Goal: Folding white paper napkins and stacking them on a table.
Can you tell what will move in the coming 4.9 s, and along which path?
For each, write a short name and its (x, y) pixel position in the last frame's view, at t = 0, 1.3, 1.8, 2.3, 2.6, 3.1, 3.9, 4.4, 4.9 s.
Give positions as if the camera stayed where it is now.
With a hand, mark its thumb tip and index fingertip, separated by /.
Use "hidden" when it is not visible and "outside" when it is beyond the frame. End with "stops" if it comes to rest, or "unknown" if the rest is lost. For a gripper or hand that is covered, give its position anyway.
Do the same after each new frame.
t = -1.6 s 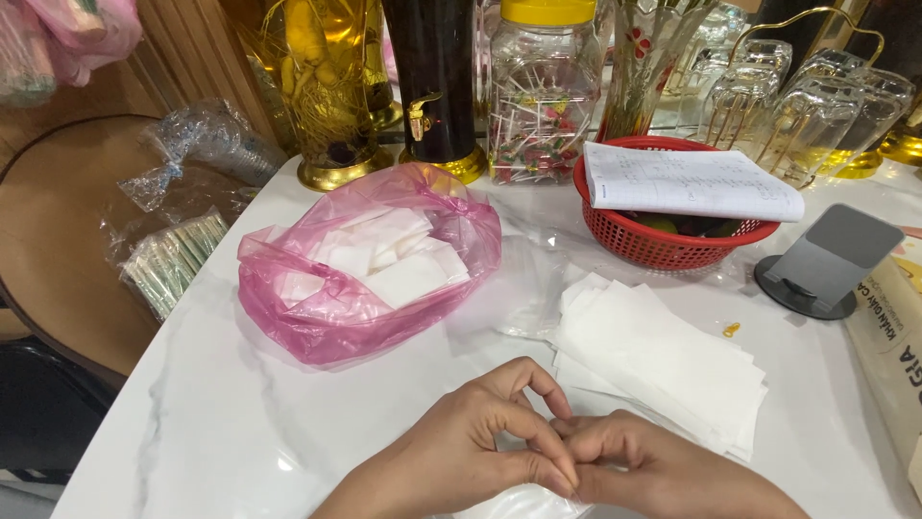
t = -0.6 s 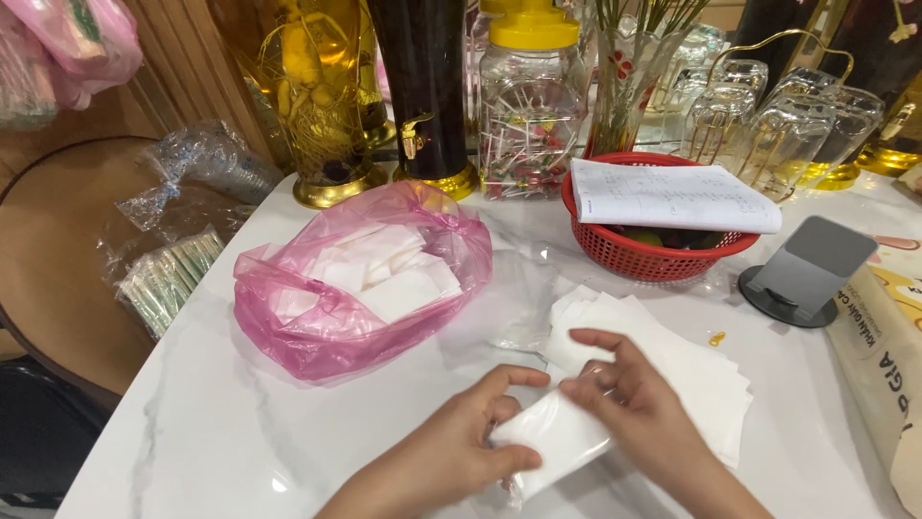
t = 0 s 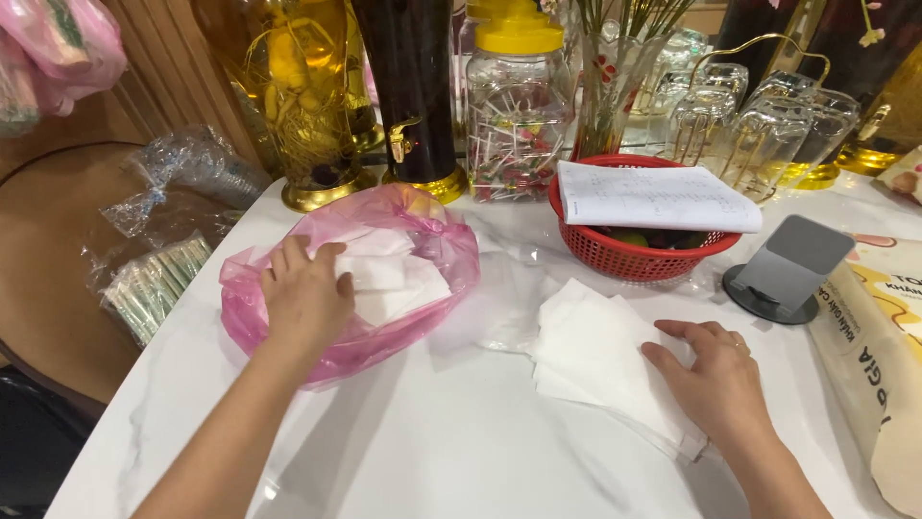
folded napkin in clear sleeve: (367, 274) (383, 285) stops
white paper napkin: (619, 360) (531, 412) (536, 440) (546, 454) (538, 444) (534, 413) (529, 419) (564, 404) (569, 391)
left hand: (347, 277)/(336, 245) (489, 379)/(507, 365) (500, 398)/(506, 395) (507, 398)/(484, 338) (505, 405)/(515, 360) (504, 405)/(524, 398) (501, 402)/(503, 398) (514, 384)/(516, 361) (466, 337)/(469, 332)
right hand: (649, 345)/(659, 327) (548, 387)/(542, 359) (555, 405)/(533, 401) (589, 395)/(550, 406) (583, 378)/(553, 397) (549, 404)/(533, 385) (551, 398)/(543, 400) (546, 393)/(535, 380) (553, 388)/(541, 380)

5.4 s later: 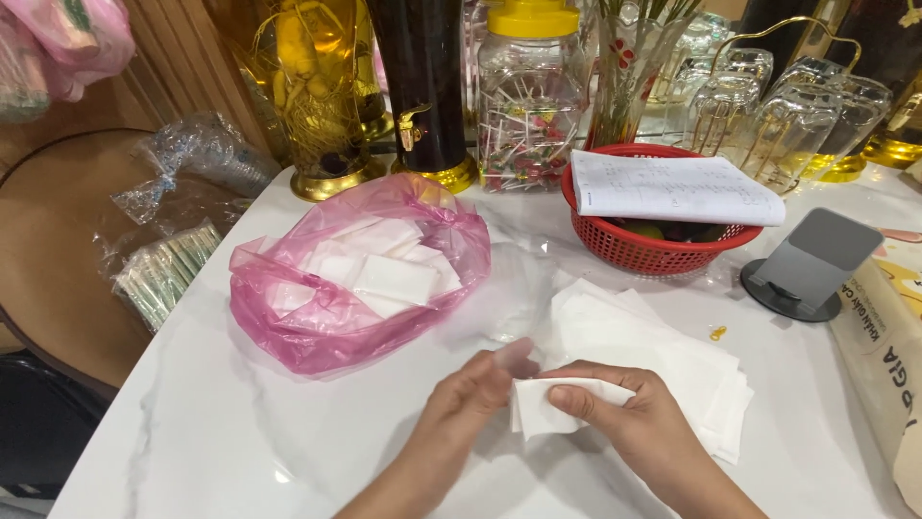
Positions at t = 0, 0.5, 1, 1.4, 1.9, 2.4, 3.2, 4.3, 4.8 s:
white paper napkin: (565, 404) (639, 364) (622, 375) (584, 385) (586, 401) (581, 419) (562, 423) (556, 455) (532, 467)
clear plastic sleeve: (516, 378) (544, 376) (549, 393) (534, 399) (515, 410) (521, 417) (542, 446) (539, 475) (521, 481)
left hand: (504, 374)/(533, 348) (511, 390)/(516, 390) (523, 411)/(530, 409) (528, 415)/(530, 418) (524, 392)/(537, 389) (525, 392)/(540, 394) (545, 458)/(554, 421) (547, 475)/(551, 480) (546, 471)/(549, 473)
right hand: (552, 391)/(534, 384) (624, 347)/(612, 355) (602, 369)/(586, 354) (557, 398)/(551, 356) (558, 402)/(553, 402) (556, 411)/(537, 409) (573, 408)/(572, 425) (562, 437)/(560, 460) (557, 438)/(556, 469)

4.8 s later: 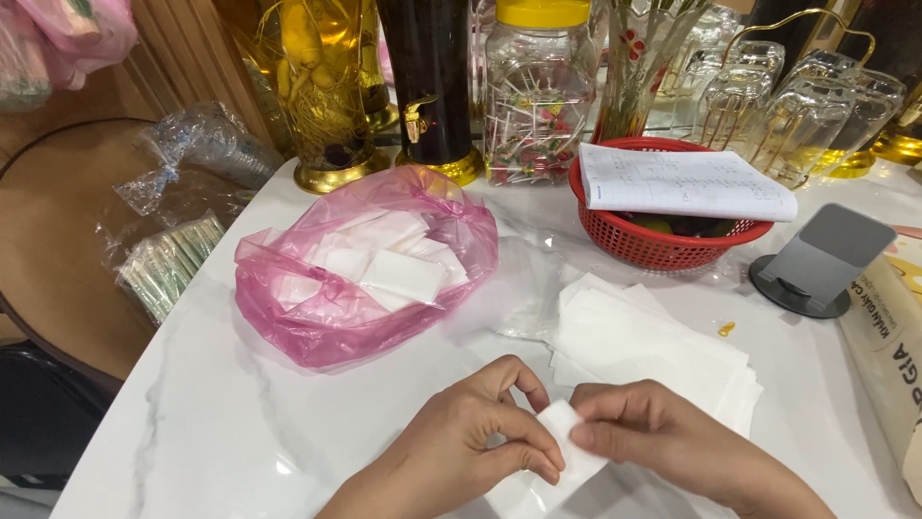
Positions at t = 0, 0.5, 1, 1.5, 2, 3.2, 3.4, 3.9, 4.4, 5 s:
white paper napkin: (547, 461) (526, 493) (544, 420) (377, 239) (406, 248) stops
clear plastic sleeve: (536, 476) (532, 493) (544, 420) (377, 239) (406, 248) stops
white paper napkin: hidden (649, 350) (649, 350) (649, 350) (535, 375) (563, 443) (561, 440) (556, 412) (552, 399) (550, 415)
left hand: (558, 466)/(562, 467) (565, 487)/(572, 431) (533, 429)/(544, 377) (355, 257)/(355, 219) (518, 369)/(526, 341) (505, 376)/(527, 405) (541, 411)/(529, 408) (525, 399)/(545, 391) (524, 406)/(531, 384) (529, 407)/(528, 368)
right hand: (569, 433)/(567, 464) (541, 488)/(550, 503) (566, 378)/(552, 352) (664, 342)/(667, 324) (537, 417)/(528, 403) (595, 388)/(562, 403) (606, 397)/(580, 413) (575, 387)/(558, 391) (571, 396)/(549, 368) (565, 387)/(555, 400)

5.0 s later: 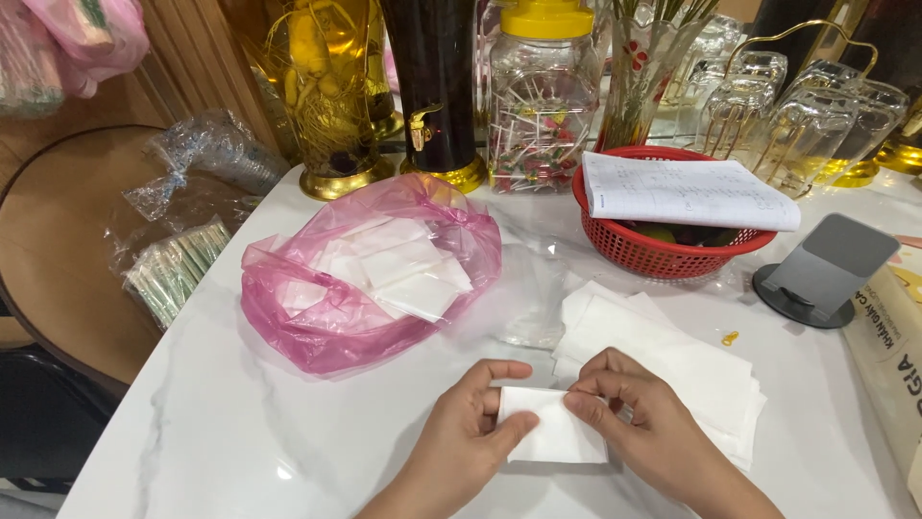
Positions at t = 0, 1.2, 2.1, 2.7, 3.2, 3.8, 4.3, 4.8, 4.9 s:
white paper napkin: (555, 425) (583, 412) (583, 412) (572, 438) (651, 386) (617, 394) (613, 393) (603, 414) (603, 416)
clear plastic sleeve: (521, 310) (529, 319) (525, 313) (543, 395) (565, 403) (566, 419) (554, 438) (539, 444) (537, 447)
left hand: (533, 417)/(532, 377) (506, 351)/(505, 364) (488, 343)/(479, 347) (540, 375)/(577, 373) (544, 399)/(551, 398) (556, 432)/(567, 432) (565, 436)/(574, 439) (562, 429)/(559, 454) (560, 430)/(562, 452)
right hand: (569, 397)/(559, 410) (576, 409)/(556, 405) (575, 412)/(554, 411) (558, 431)/(538, 409) (635, 366)/(629, 377) (613, 385)/(602, 372) (578, 404)/(588, 407) (572, 426)/(567, 429) (575, 410)/(570, 421)

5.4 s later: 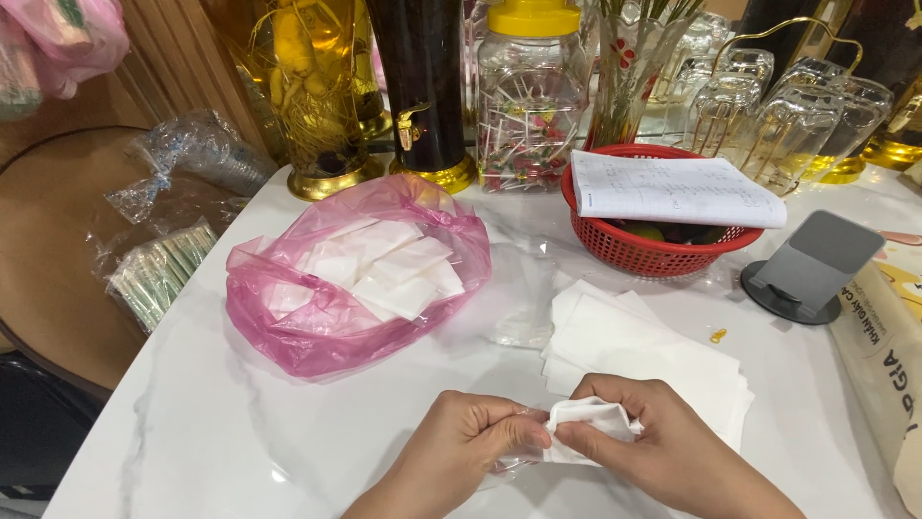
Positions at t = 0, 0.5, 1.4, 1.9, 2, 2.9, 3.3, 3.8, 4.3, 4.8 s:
white paper napkin: (589, 430) (575, 440) (557, 460) (521, 509) (519, 505) (525, 436) (543, 417) (373, 248) (356, 259) hidden
clear plastic sleeve: (519, 454) (520, 485) (526, 495) (521, 512) (519, 510) (525, 438) (543, 417) (373, 248) (356, 259) hidden
left hand: (548, 429)/(557, 439) (558, 439)/(558, 452) (554, 469)/(558, 476) (555, 484)/(563, 487) (556, 482)/(560, 491) (521, 469)/(528, 385) (530, 444)/(530, 385) (352, 254)/(352, 226) (372, 324)/(334, 282) (423, 289)/(390, 319)
right hand: (559, 426)/(569, 443) (556, 427)/(559, 431) (553, 439)/(559, 464) (531, 496)/(576, 515) (539, 488)/(564, 515) (582, 387)/(557, 401) (573, 381)/(572, 347) (632, 368)/(644, 334) (662, 351)/(672, 325) (668, 341)/(676, 341)

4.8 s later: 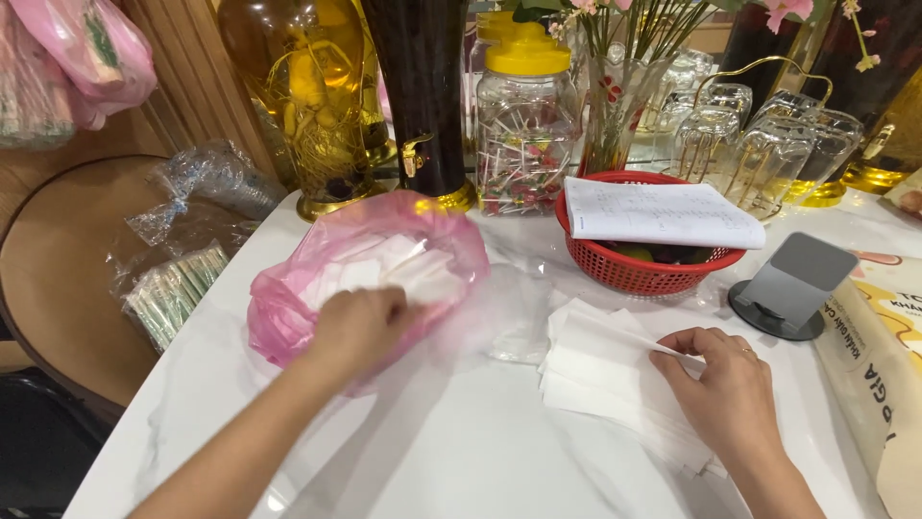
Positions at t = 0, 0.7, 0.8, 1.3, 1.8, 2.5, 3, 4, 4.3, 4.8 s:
white paper napkin: (627, 353) (627, 349) (625, 349) (522, 393) (514, 427) (528, 440) (526, 429) (525, 390) (521, 396) (528, 408)
left hand: (426, 306)/(395, 334) (389, 291)/(344, 327) (389, 283)/(363, 265) (510, 372)/(522, 371) (522, 426)/(525, 409) (489, 379)/(509, 370) (521, 414)/(535, 388) (515, 412)/(522, 388) (504, 405)/(511, 387) (527, 418)/(528, 390)
right hand: (658, 354)/(666, 355) (656, 355)/(657, 358) (655, 352)/(658, 357) (554, 393)/(558, 389) (550, 416)/(532, 428) (605, 404)/(558, 401) (603, 400)/(560, 403) (561, 410)/(550, 379) (562, 406)/(549, 384) (563, 394)/(561, 409)

